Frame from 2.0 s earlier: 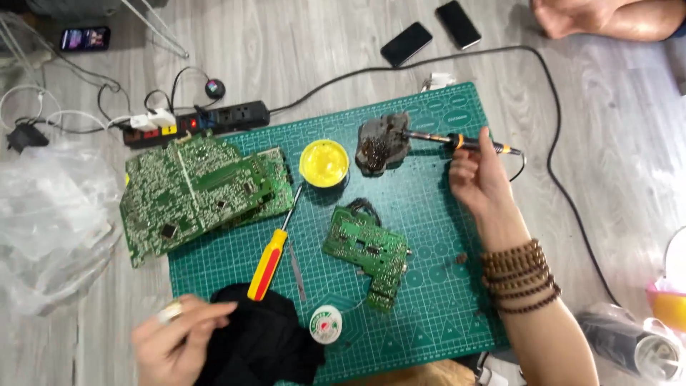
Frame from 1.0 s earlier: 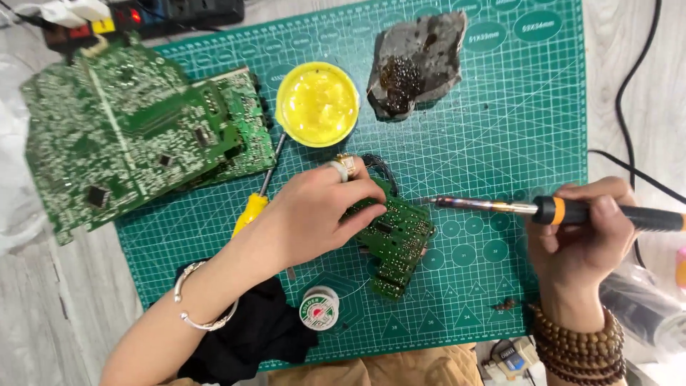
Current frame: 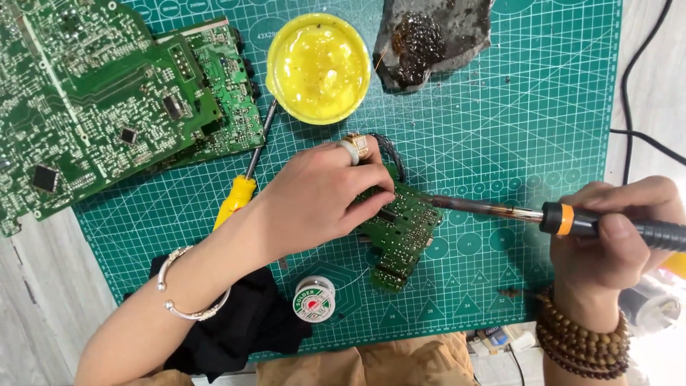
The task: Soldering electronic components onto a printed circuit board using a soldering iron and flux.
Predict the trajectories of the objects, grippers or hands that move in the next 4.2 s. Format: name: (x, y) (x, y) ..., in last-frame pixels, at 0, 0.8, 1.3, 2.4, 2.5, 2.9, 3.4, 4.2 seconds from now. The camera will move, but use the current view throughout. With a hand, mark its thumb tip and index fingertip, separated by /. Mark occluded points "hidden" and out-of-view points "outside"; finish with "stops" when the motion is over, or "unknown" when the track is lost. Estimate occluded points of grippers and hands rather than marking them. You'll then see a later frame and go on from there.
black and orange soldering iron: (564, 220) (537, 225) stops
right hand: (611, 216)/(612, 206) (590, 223)/(589, 209) (592, 223)/(593, 211) (592, 225)/(590, 216) stops

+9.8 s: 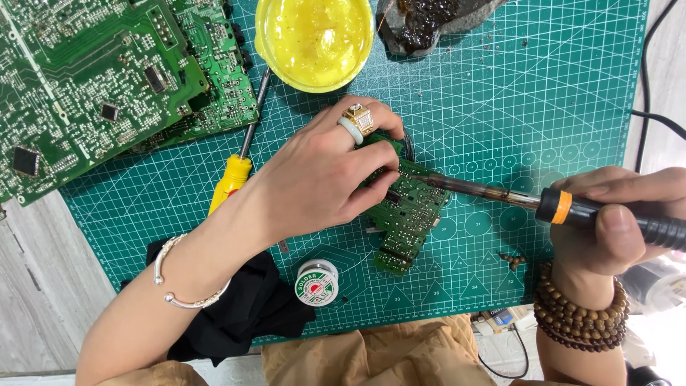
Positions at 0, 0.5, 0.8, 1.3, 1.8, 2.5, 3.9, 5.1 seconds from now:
black and orange soldering iron: (560, 207) (559, 206) (561, 206) (558, 206) (558, 205) (561, 206) (587, 187) (582, 187)
left hand: (392, 171)/(385, 167) (391, 172)/(386, 168) (391, 171)/(386, 168) (391, 173)/(384, 170) (391, 177)/(381, 173) (391, 172)/(385, 170) (387, 172)/(389, 167) (376, 185)/(409, 177)
right hand: (614, 207)/(609, 193) (615, 206)/(607, 192) (616, 207)/(612, 193) (616, 206)/(611, 193) (614, 203)/(610, 190) (621, 203)/(615, 188) (651, 169)/(636, 183) (653, 170)/(637, 182)

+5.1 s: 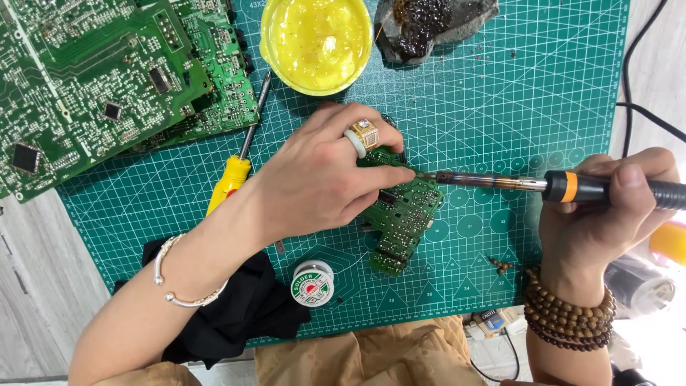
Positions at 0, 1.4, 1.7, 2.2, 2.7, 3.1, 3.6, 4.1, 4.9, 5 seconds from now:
black and orange soldering iron: (568, 187) (579, 187) (569, 190) (554, 191) (550, 194) (551, 193) (555, 192) (553, 197) stops
left hand: (374, 183)/(405, 175) (391, 172)/(390, 170) (390, 170)/(388, 169) (389, 168)/(387, 164) (388, 170)/(386, 166) (388, 171)/(386, 166) (389, 169)/(389, 165) (388, 171)/(391, 165) (387, 166)/(391, 158) (389, 165)/(390, 160)
right hand: (632, 169)/(618, 181) (640, 172)/(632, 181) (630, 173)/(619, 184) (616, 177)/(610, 182) (614, 178)/(608, 185) (616, 180)/(607, 185) (620, 180)/(610, 186) (617, 185)/(607, 191) (614, 185)/(594, 190) (612, 186)/(595, 191)

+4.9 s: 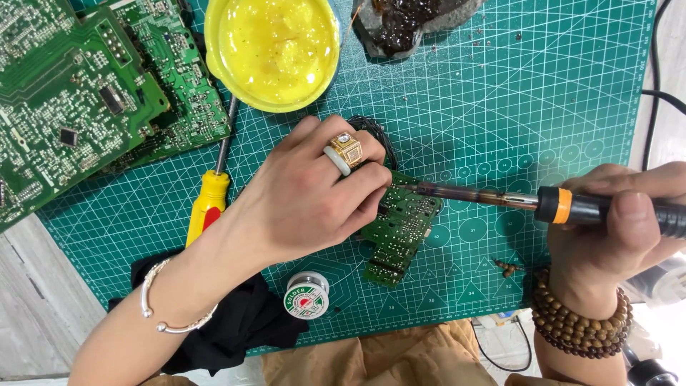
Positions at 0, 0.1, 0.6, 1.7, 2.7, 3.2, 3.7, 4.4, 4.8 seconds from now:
left hand: (376, 180)/(380, 174) (379, 179)/(379, 176) (375, 184)/(378, 180) (372, 193)/(368, 184) (368, 192)/(362, 186) (369, 191)/(355, 188) (370, 190)/(356, 189) (368, 187)/(359, 183) (366, 186)/(360, 180)
right hand: (636, 195)/(612, 196) (634, 196)/(613, 197) (637, 200)/(623, 202) (650, 190)/(637, 204) (628, 194)/(621, 199) (628, 195)/(619, 196) (627, 198)/(619, 198) (630, 203)/(618, 201) (626, 206)/(616, 202)

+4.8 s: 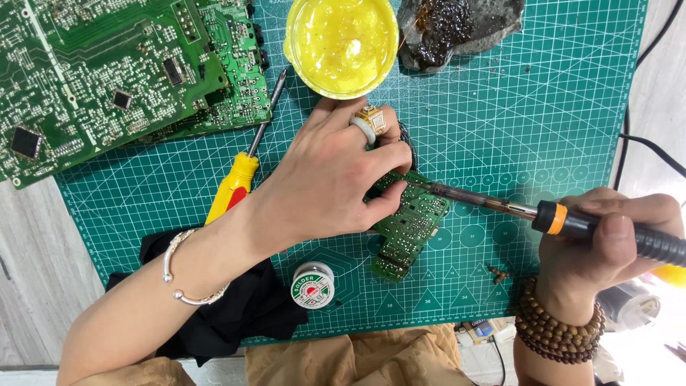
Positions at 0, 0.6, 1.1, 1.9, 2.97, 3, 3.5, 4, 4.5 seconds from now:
black and orange soldering iron: (556, 219) (571, 216) (575, 216) (564, 226) (562, 239) (562, 240) (561, 239) (562, 237) (615, 218)
left hand: (397, 176)/(394, 169) (399, 185)/(402, 179) (407, 180)/(403, 178) (412, 176)/(408, 167) (400, 171)/(400, 164) (400, 171)/(400, 165) (404, 169)/(406, 161) (401, 173)/(409, 161) (409, 161)/(418, 152)
right hand: (622, 215)/(611, 213) (640, 212)/(624, 211) (646, 216)/(633, 215) (630, 222)/(617, 219) (622, 247)/(598, 233) (621, 247)/(598, 233) (621, 244)/(599, 230) (619, 240)/(598, 230) (683, 208)/(652, 212)

